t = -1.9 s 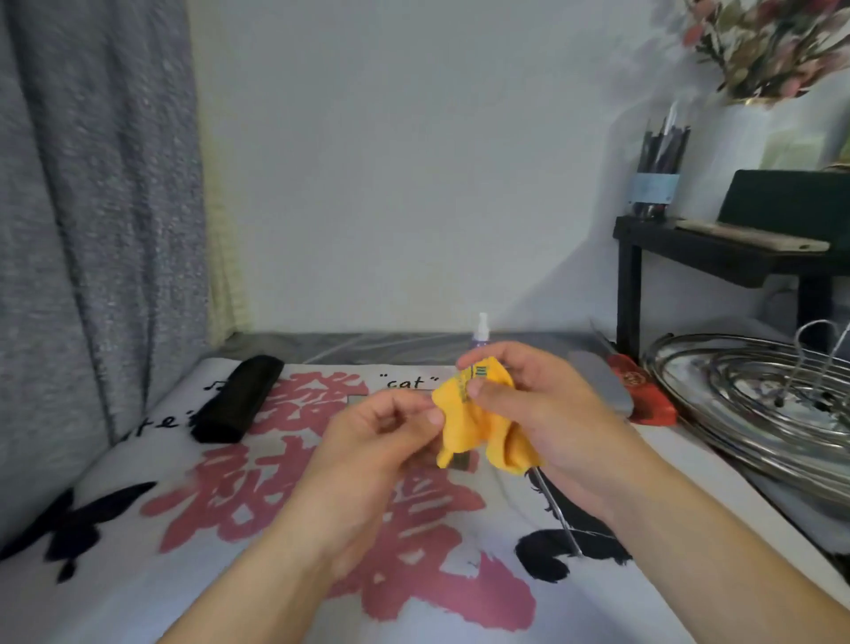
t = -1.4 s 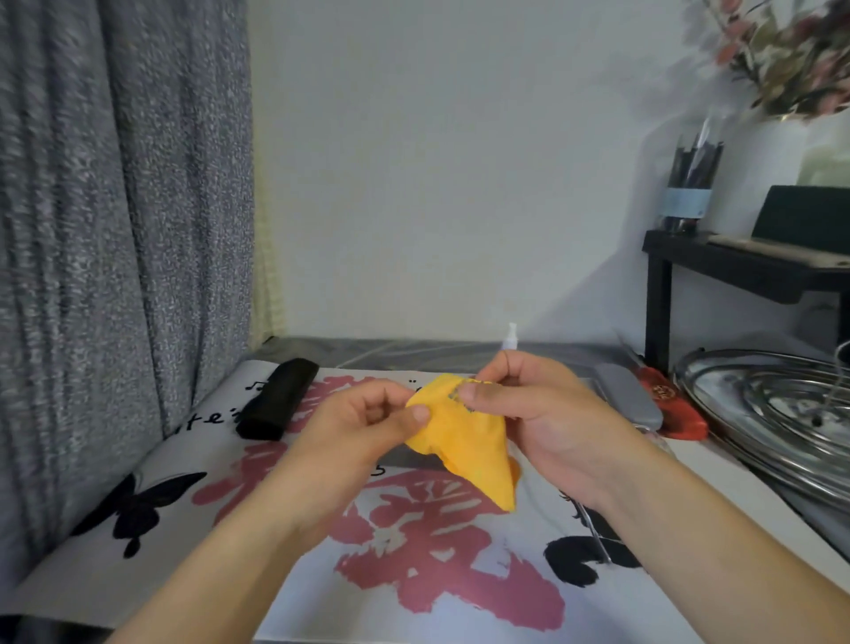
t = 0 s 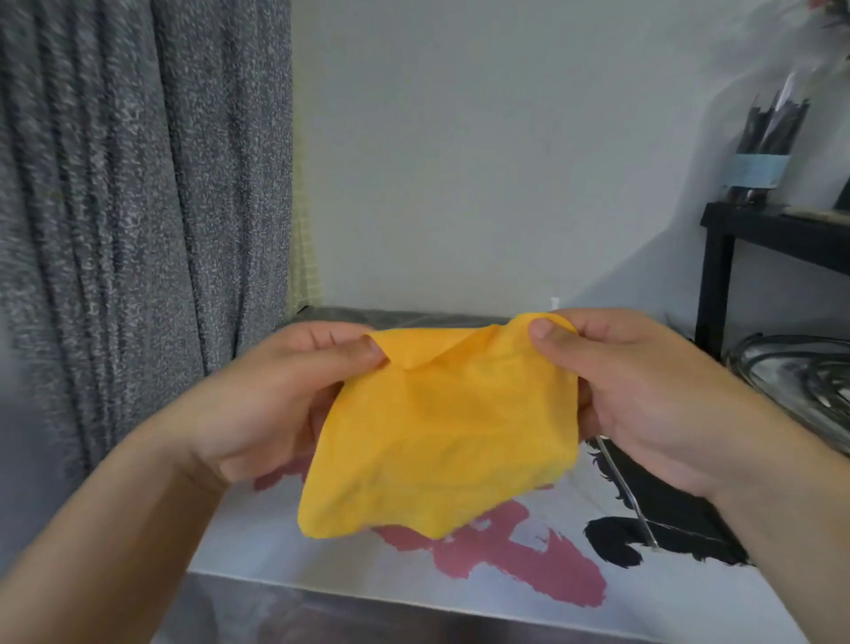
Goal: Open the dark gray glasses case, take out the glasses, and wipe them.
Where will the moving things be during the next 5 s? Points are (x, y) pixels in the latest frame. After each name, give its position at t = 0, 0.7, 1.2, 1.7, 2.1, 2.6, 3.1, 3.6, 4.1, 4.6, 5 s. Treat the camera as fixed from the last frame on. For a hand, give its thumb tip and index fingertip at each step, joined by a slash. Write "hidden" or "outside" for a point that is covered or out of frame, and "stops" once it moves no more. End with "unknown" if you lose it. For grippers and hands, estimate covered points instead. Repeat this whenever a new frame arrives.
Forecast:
yellow cleaning cloth: (445, 428) (451, 485) (464, 478) (477, 457) (469, 485) (454, 492) (449, 532) (449, 529) (444, 436) (447, 505) (449, 497)
left hand: (396, 361)/(399, 380) (416, 433)/(412, 408) (405, 400)/(416, 392) (421, 384)/(434, 394) (416, 354)/(426, 372) (405, 425)/(412, 428) (382, 545)/(391, 529) (403, 485)/(396, 479) (391, 449)/(378, 440) (392, 486)/(384, 495) (392, 475)/(390, 450)
right hand: (531, 332)/(510, 373) (495, 401)/(492, 418) (509, 389)/(491, 396) (532, 375)/(505, 383) (540, 361)/(513, 357) (505, 427)/(502, 429) (510, 573)/(508, 569) (503, 489)/(511, 495) (513, 437)/(515, 446) (517, 487)/(506, 494) (504, 472)/(497, 464)

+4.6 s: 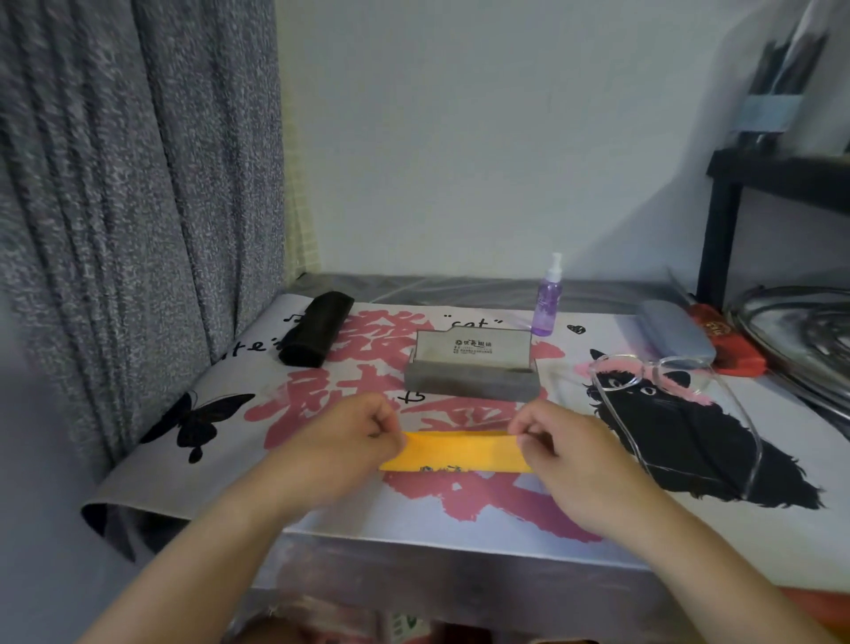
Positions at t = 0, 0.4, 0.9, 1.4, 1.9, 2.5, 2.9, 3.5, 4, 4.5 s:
yellow cleaning cloth: (456, 451) (457, 445) (459, 399) (468, 363) (459, 368) (472, 359) stops
clear-framed glasses: (651, 374) (651, 374) (651, 374) (651, 374) (651, 374) (651, 374) (684, 371) (502, 300) (478, 306) (507, 278)
left hand: (400, 439)/(393, 446) (399, 429)/(397, 405) (427, 375)/(432, 380) (416, 361)/(438, 375) (405, 365)/(422, 387) (572, 387)/(605, 371) (606, 372)/(629, 369) (436, 305)/(459, 304) (444, 304)/(455, 302) (447, 295)/(455, 289)
right hand: (522, 436)/(512, 442) (509, 423)/(502, 415) (499, 387)/(490, 392) (524, 367)/(496, 378) (546, 362)/(507, 385) (795, 380)/(743, 358) (730, 388)/(721, 373) (532, 267)/(541, 266) (502, 324)/(504, 326) (522, 305)/(511, 298)

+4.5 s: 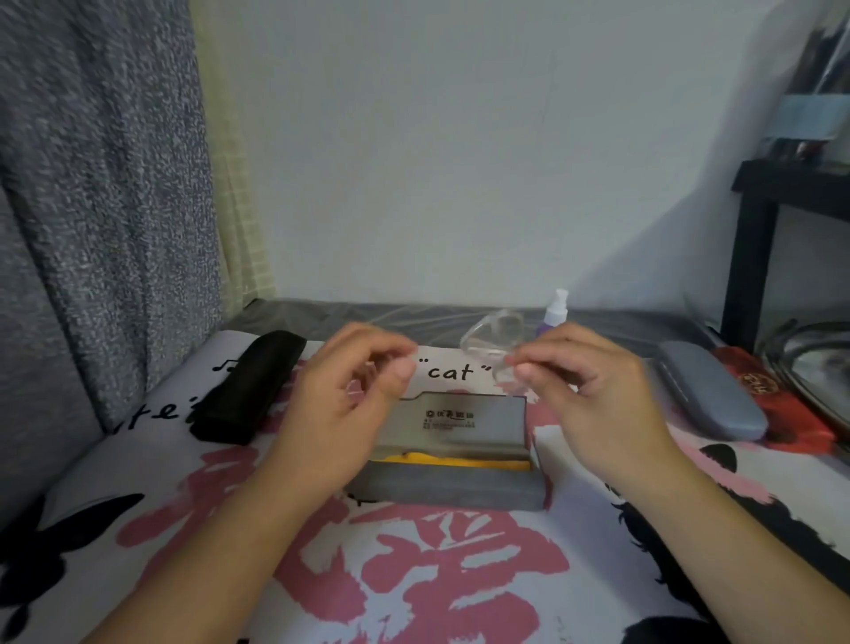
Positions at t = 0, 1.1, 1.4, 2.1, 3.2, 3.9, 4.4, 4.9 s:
yellow cleaning cloth: (449, 461) (445, 498) (443, 494) (443, 494) (443, 494) hidden hidden hidden
clear-framed glasses: (499, 345) (481, 382) (456, 432) (442, 496) (451, 507) hidden hidden hidden
dark gray glasses case: (449, 458) (464, 508) (465, 516) (465, 513) (469, 505) (441, 470) (636, 437) (637, 368)
left hand: (413, 365)/(425, 353) (442, 450)/(468, 436) (398, 424)/(421, 428) (403, 424)/(424, 437) (464, 462)/(484, 465) (423, 394)/(451, 382) (460, 436)/(481, 425) (452, 445)/(479, 431)
right hand: (519, 367)/(505, 361) (512, 373)/(504, 365) (492, 444)/(491, 449) (472, 493)/(455, 497) (512, 399)/(521, 423) (393, 524)/(416, 441) (646, 505)/(642, 426) (630, 408)/(646, 387)

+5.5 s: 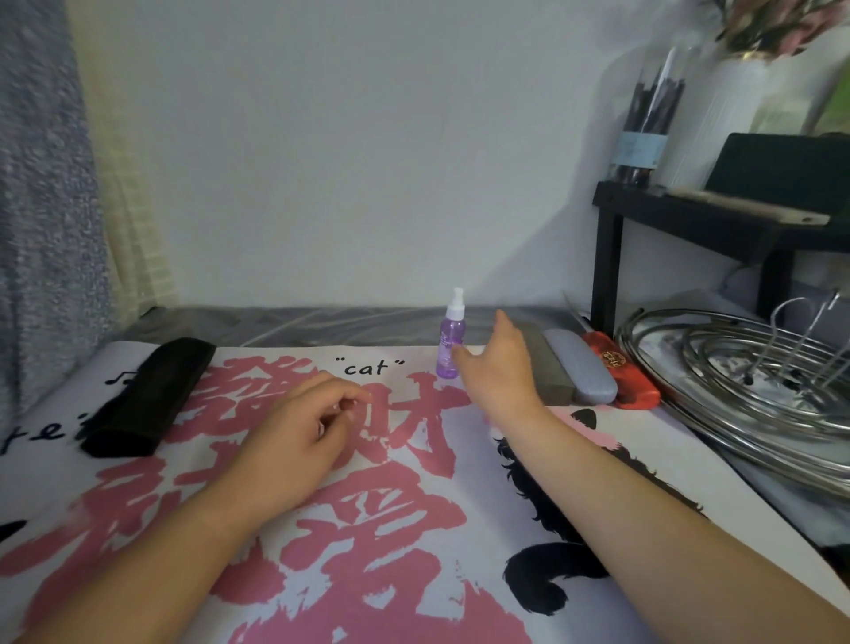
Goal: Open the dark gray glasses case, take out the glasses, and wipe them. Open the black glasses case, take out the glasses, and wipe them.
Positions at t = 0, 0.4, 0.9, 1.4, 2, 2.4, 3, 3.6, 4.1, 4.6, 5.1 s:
purple spray bottle: (452, 337) (432, 341) (352, 376) (163, 377) (169, 388) stops
black glasses case: (149, 396) (149, 396) (160, 378) outside (400, 374) (423, 439) (402, 393) (400, 400) (358, 383) (374, 377) (374, 377)
gray-framed glasses: hidden hidden hidden hidden hidden hidden (398, 410) (396, 409) (405, 372) (397, 392) (388, 405)
left hand: (352, 410)/(377, 403) (318, 393)/(339, 392) (188, 409)/(147, 402) outside (423, 390)/(384, 369) (404, 457)/(405, 405) (394, 448)/(343, 321) (391, 446)/(356, 333) (347, 419)/(314, 322) (350, 395)/(360, 395) (337, 368)/(342, 372)
right hand: (457, 346)/(497, 313) (412, 360)/(424, 349) (334, 410)/(347, 380) (159, 420)/(175, 389) (404, 353)/(379, 367) (423, 393)/(416, 380) (462, 338)/(451, 341) (440, 406)/(449, 416) (456, 359)/(457, 362) (445, 399)/(448, 395) (439, 400)/(436, 389)

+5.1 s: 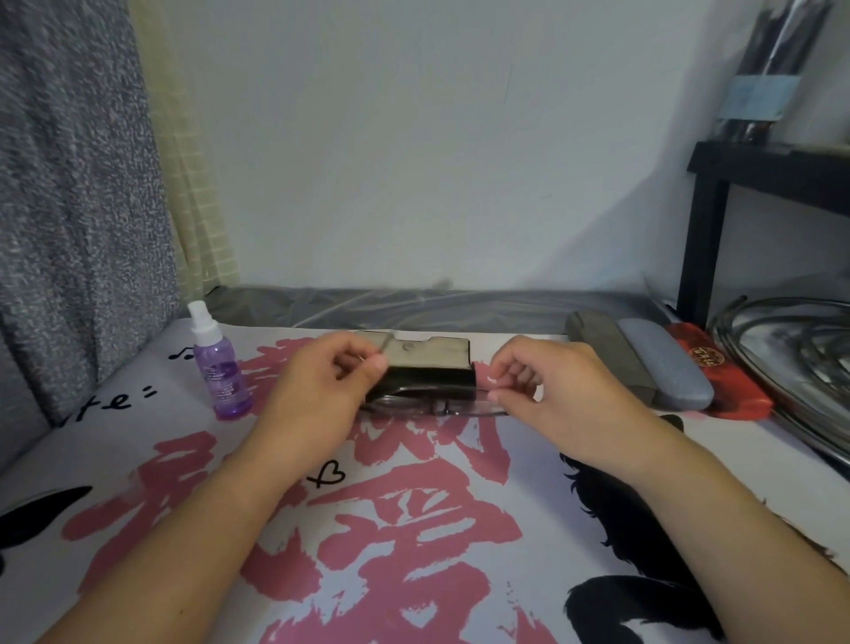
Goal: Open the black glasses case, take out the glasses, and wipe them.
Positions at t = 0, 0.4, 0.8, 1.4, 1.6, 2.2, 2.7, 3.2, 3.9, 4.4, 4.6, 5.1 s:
black glasses case: (422, 368) (422, 368) (408, 371) (370, 323) (361, 320) (355, 288) (389, 284) (333, 328) (319, 356) stops
gray-framed glasses: (436, 401) (502, 403) (637, 462) (554, 430) (549, 430) (507, 415) stops
light blue cleaning cloth: hidden hidden hidden hidden hidden (374, 308) (399, 327) (444, 305) (433, 378) (417, 366) (396, 412) (391, 369)
left hand: (383, 354)/(388, 359) (426, 400)/(421, 400) (365, 363)/(371, 362) (348, 338)/(337, 352) (352, 338)/(338, 354) (341, 322)/(328, 335) (376, 341)/(363, 351) (335, 334)/(319, 356) (390, 349)/(392, 350) (412, 362)/(397, 375) (394, 348)/(393, 372) (337, 311)/(332, 339)
right hand: (494, 395)/(492, 383) (572, 318)/(565, 332) (609, 364)/(603, 379) (605, 384)/(588, 356) (610, 385)/(590, 350) (596, 381)/(588, 359) (465, 308)/(472, 313) (465, 254)/(475, 277) (423, 302)/(425, 274) (390, 308)/(379, 308) (393, 304)/(370, 306) (416, 309)/(409, 268)

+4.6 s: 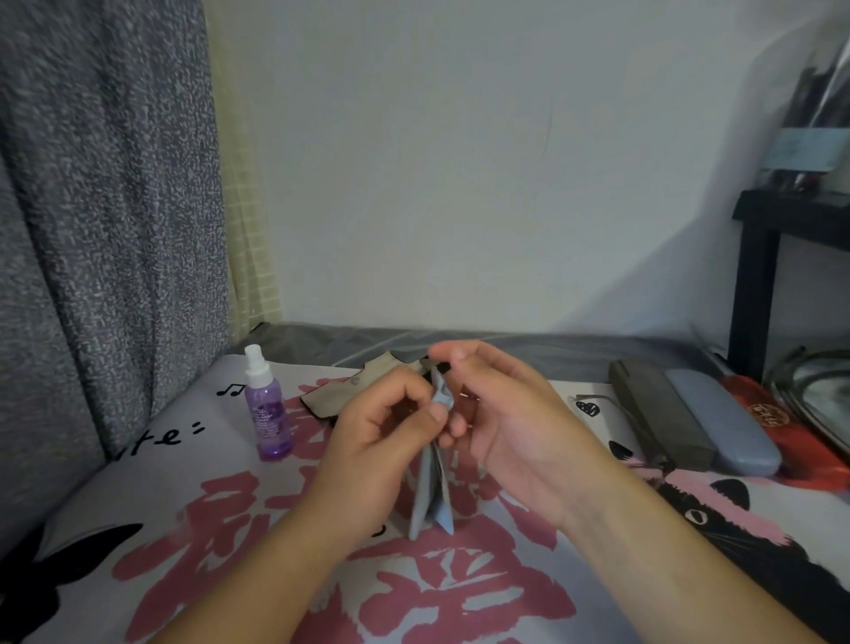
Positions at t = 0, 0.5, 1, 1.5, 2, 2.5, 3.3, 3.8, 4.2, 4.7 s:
purple spray bottle: (267, 408) (267, 408) (267, 408) (267, 408) (267, 408) (267, 408) (267, 408) (404, 373) (707, 528) (715, 539)
gray-framed glasses: (614, 425) (614, 425) (614, 425) (614, 425) (588, 461) (431, 519) (258, 477) (264, 479) (531, 447) (580, 514)
light blue cleaning cloth: (433, 458) (428, 413) (441, 469) (415, 370) (396, 558) stops
left hand: (444, 401)/(440, 424) (388, 361)/(383, 389) (447, 406)/(446, 373) (296, 394)/(311, 368) (305, 506)/(315, 510) (276, 501)/(302, 480) (123, 512)/(139, 496) (150, 498)/(165, 489) (432, 406)/(448, 407) (514, 499)/(519, 496)
right hand: (446, 358)/(419, 357) (466, 361)/(459, 321) (467, 368)/(453, 323) (502, 357)/(483, 321) (490, 442)/(518, 446) (495, 395)/(472, 416) (282, 353)/(285, 339) (412, 309)/(400, 316) (702, 456)/(694, 451) (743, 503)/(686, 488)

